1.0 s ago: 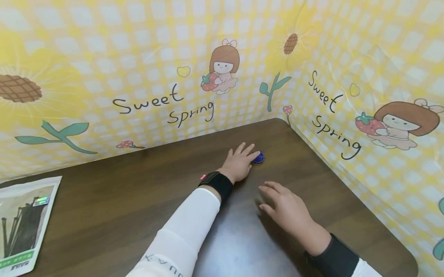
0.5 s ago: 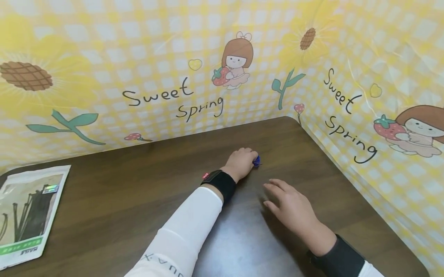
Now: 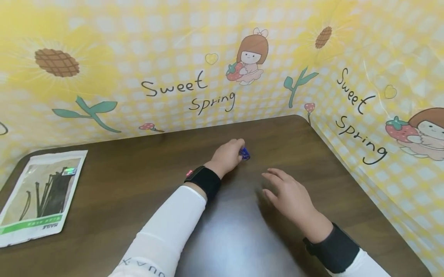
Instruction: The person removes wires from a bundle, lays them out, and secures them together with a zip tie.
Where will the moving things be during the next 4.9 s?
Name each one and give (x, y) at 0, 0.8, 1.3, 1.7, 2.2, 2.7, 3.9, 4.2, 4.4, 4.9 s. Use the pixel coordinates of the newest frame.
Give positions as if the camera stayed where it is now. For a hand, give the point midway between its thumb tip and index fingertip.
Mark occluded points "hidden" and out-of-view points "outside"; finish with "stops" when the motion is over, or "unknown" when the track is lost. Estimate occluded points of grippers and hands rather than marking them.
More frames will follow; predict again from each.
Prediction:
tangled blue wire bundle: (245, 154) (171, 177) (153, 192) (147, 195) (154, 198) (159, 199) (158, 201) hidden hidden hidden
left hand: (235, 154) (169, 174) (156, 188) (154, 190) (171, 187) (170, 191) (165, 195) stops
right hand: (256, 182) (198, 176) (164, 185) (162, 188) (164, 188) (167, 188) (175, 190) (179, 188) (183, 186) (189, 185)

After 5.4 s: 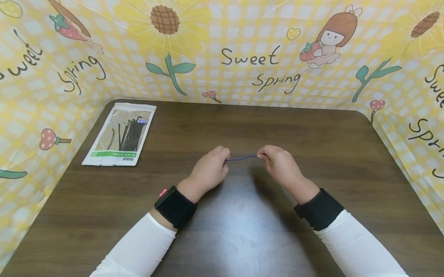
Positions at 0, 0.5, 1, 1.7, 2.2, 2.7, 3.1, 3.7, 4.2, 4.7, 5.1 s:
short blue wire: (242, 158) (245, 155) (246, 157) (251, 155) (251, 154) (252, 154) (253, 153) (275, 149) (257, 149) (256, 142) (255, 138)
left hand: (218, 162) (221, 159) (217, 164) (218, 163) (216, 160) (219, 162) (216, 160) (202, 157) (198, 165) (190, 165) (197, 158)
right hand: (251, 156) (256, 155) (262, 153) (272, 151) (277, 149) (278, 148) (278, 148) (297, 147) (286, 145) (285, 142) (287, 140)

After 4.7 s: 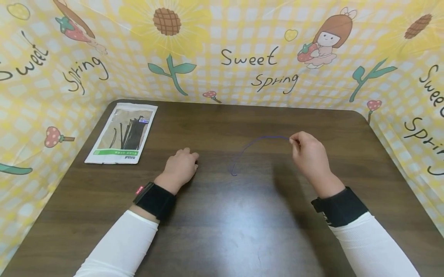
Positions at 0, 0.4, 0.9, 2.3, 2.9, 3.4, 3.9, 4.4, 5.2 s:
short blue wire: (255, 140) (254, 136) (260, 132) (255, 150) (253, 152) (255, 153) (257, 154) (258, 162) (260, 164)
left hand: (191, 163) (198, 156) (228, 153) (213, 151) (207, 150) (207, 156) (209, 152) (214, 161) (217, 168)
right hand: (284, 140) (285, 138) (287, 138) (286, 152) (286, 156) (291, 153) (292, 157) (290, 163) (290, 169)

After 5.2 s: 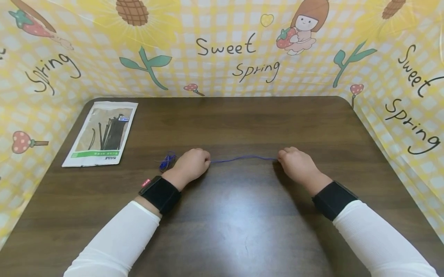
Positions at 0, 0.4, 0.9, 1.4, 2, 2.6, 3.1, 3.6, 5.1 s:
tangled blue wire bundle: (167, 162) (167, 162) (167, 162) (167, 162) (167, 162) (170, 160) (168, 156) (178, 153) (215, 151)
left hand: (200, 164) (203, 166) (204, 168) (193, 157) (166, 157) (169, 160) (164, 159) (177, 153) (216, 147)
right hand: (274, 160) (273, 165) (271, 167) (265, 161) (255, 170) (256, 170) (258, 169) (247, 161) (213, 150)

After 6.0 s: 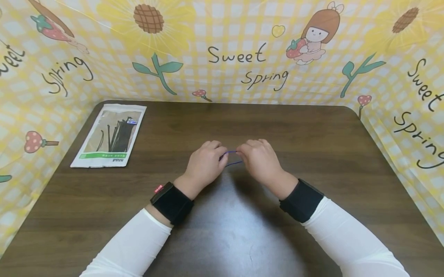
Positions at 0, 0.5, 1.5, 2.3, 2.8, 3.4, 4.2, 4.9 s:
tangled blue wire bundle: (223, 156) (217, 154) (213, 159) (211, 162) (212, 163) (213, 163) (211, 166) (204, 160)
long blue wire: (232, 152) (237, 145) (239, 150) (241, 152) (243, 152) (244, 152) stops
left hand: (219, 152) (216, 151) (211, 159) (209, 161) (208, 162) (212, 164) (208, 169) (205, 161)
right hand: (230, 152) (243, 143) (253, 143) (261, 144) (264, 143) (266, 143) (273, 142) (279, 148)

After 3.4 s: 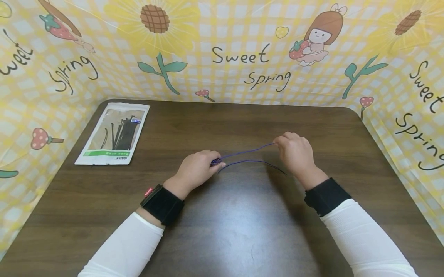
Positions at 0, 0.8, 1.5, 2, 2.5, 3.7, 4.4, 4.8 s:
tangled blue wire bundle: (216, 162) (214, 165) (207, 159) (207, 162) (206, 166) hidden hidden hidden
left hand: (215, 163) (211, 167) (208, 160) (206, 154) (207, 167) (196, 164) (186, 158) (184, 159)
right hand: (268, 142) (275, 142) (281, 147) (283, 145) (285, 143) (287, 138) (284, 138) (281, 139)

